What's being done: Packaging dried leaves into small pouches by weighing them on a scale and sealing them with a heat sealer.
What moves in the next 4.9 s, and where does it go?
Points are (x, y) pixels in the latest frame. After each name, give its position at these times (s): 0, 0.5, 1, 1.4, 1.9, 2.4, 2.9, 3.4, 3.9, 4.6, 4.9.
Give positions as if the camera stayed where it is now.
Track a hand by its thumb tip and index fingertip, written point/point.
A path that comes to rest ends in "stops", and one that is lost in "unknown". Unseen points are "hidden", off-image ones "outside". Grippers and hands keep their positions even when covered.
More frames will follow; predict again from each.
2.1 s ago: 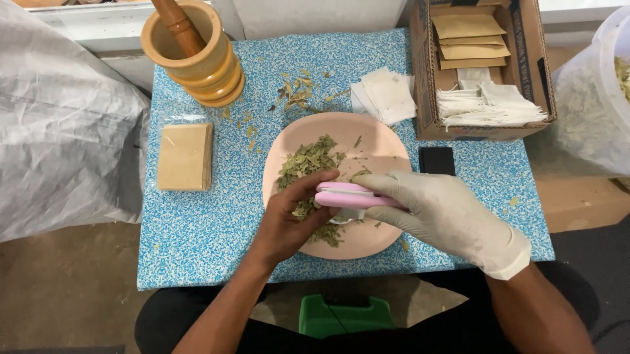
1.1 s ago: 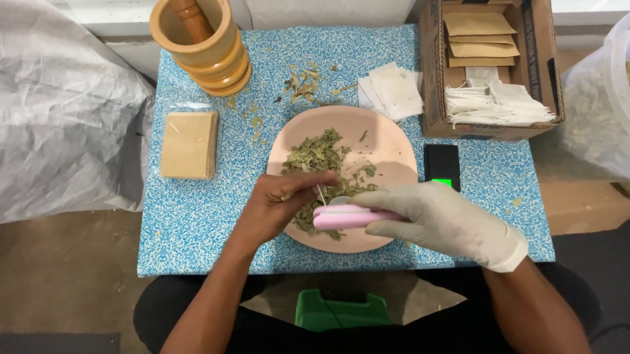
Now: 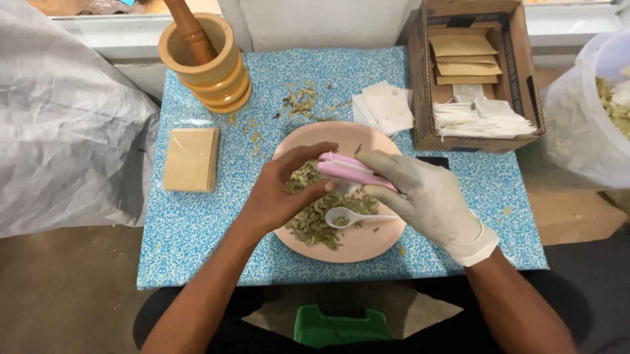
pink heat sealer: (359, 173) (363, 175) (359, 173) (356, 176) (355, 178) (359, 173) (359, 171) (357, 167) (359, 162) (366, 154) (366, 154)
white filled tea pouch: (345, 186) hidden hidden hidden hidden hidden (344, 186) (339, 180) (343, 177) (349, 174) (349, 171)
left hand: (340, 184)/(333, 141) (339, 183)/(339, 150) (341, 181)/(342, 153) (337, 182)/(339, 153) (338, 185)/(337, 157) (343, 187)/(331, 138) (336, 179)/(345, 170) (344, 191)/(348, 174) (343, 190)/(349, 179) (331, 173)/(343, 174) (324, 166)/(338, 163)
right hand: (365, 188)/(363, 153) (364, 191)/(359, 147) (366, 190)/(357, 155) (360, 190)/(349, 155) (362, 190)/(348, 156) (362, 186)/(353, 147) (360, 185)/(339, 158) (367, 182)/(343, 158) (371, 175)/(348, 154) (376, 166)/(365, 170) (376, 167)/(366, 159)

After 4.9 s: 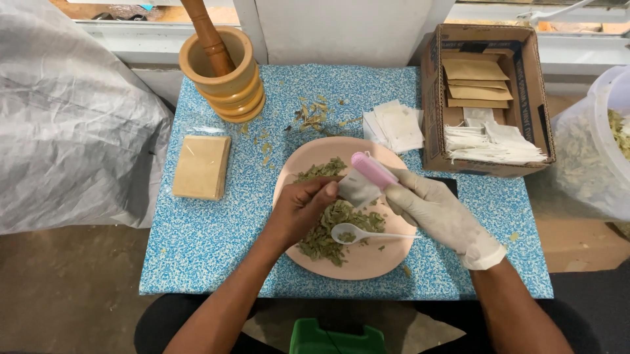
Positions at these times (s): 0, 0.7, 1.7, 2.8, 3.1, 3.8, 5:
pink heat sealer: (377, 173) (371, 190) (450, 191) (504, 212) (522, 226) stops
white filled tea pouch: (358, 188) (353, 203) (334, 174) (337, 183) (361, 213) (355, 200) (480, 121)
left hand: (334, 183)/(347, 180) (343, 192)/(349, 183) (320, 175)/(324, 167) (323, 185)/(327, 177) (347, 211)/(351, 199) (343, 202)/(347, 199) (329, 184)/(340, 177)
right hand: (385, 187)/(376, 176) (363, 196)/(357, 172) (447, 217)/(443, 175) (508, 217)/(510, 218) (392, 229)/(387, 165) (369, 200)/(356, 159) (487, 117)/(483, 112)

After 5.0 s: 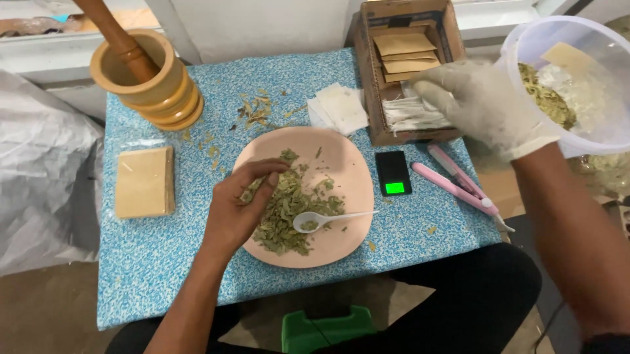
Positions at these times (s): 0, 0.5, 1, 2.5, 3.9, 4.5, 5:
white paper tea pouch: hidden (337, 102) (340, 102) (296, 194) (308, 180) (315, 182) (306, 179)
left hand: (275, 177)/(286, 168) (263, 171)/(275, 161) (262, 170)/(275, 160) (294, 197)/(292, 187) (302, 194)/(306, 171) (302, 196)/(306, 173) (300, 194)/(299, 158)
right hand: (415, 87)/(414, 83) (356, 115)/(351, 111) (362, 112)/(361, 115) (312, 164)/(307, 191) (315, 199)/(320, 177) (316, 193)/(327, 182) (322, 189)/(323, 171)

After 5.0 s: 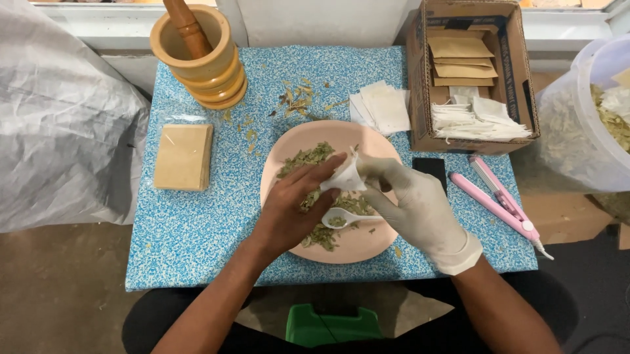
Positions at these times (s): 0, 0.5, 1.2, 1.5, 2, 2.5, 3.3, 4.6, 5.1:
white paper tea pouch: (345, 175) (308, 164) (288, 158) (295, 165) (311, 179) (327, 191) (325, 186) (316, 189) (284, 175)
white plastic spoon: (346, 218) (346, 218) (373, 203) (376, 202) (364, 182) (378, 174) (326, 176) (338, 163) (362, 145)
left hand: (337, 190)/(343, 153) (318, 181)/(317, 156) (297, 168)/(292, 134) (307, 175)/(303, 144) (318, 190)/(321, 161) (333, 203)/(336, 169) (332, 202)/(332, 161) (341, 203)/(331, 188) (314, 180)/(307, 167)
right hand: (359, 188)/(362, 170) (365, 193)/(368, 180) (398, 197)/(400, 198) (401, 192)/(403, 195) (381, 179)/(382, 180) (404, 170)/(394, 159) (380, 146)/(373, 183) (378, 173)/(367, 155) (392, 153)/(385, 140)

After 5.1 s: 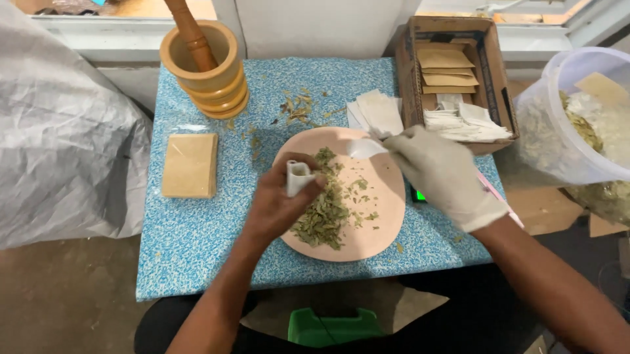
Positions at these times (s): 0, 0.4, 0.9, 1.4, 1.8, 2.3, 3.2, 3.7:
white paper tea pouch: (298, 177) (283, 169) (298, 181) (321, 196) (325, 196) (327, 195) (318, 187) (334, 193)
white plastic spoon: (368, 148) (350, 159) (351, 183) (363, 171) (352, 172) (349, 178) (354, 209) (359, 212)
left hand: (328, 181)/(319, 170) (310, 170)/(301, 160) (317, 189)/(311, 180) (338, 203)/(328, 190) (344, 203)/(328, 191) (344, 208)/(333, 182) (342, 195)/(328, 172) (356, 206)/(344, 173)
right hand: (395, 156)/(388, 144) (368, 155)/(367, 153) (364, 182)/(368, 182) (389, 169)/(382, 164) (380, 170)/(378, 170) (389, 177)/(380, 179) (369, 212)/(371, 203) (351, 192)/(351, 179)

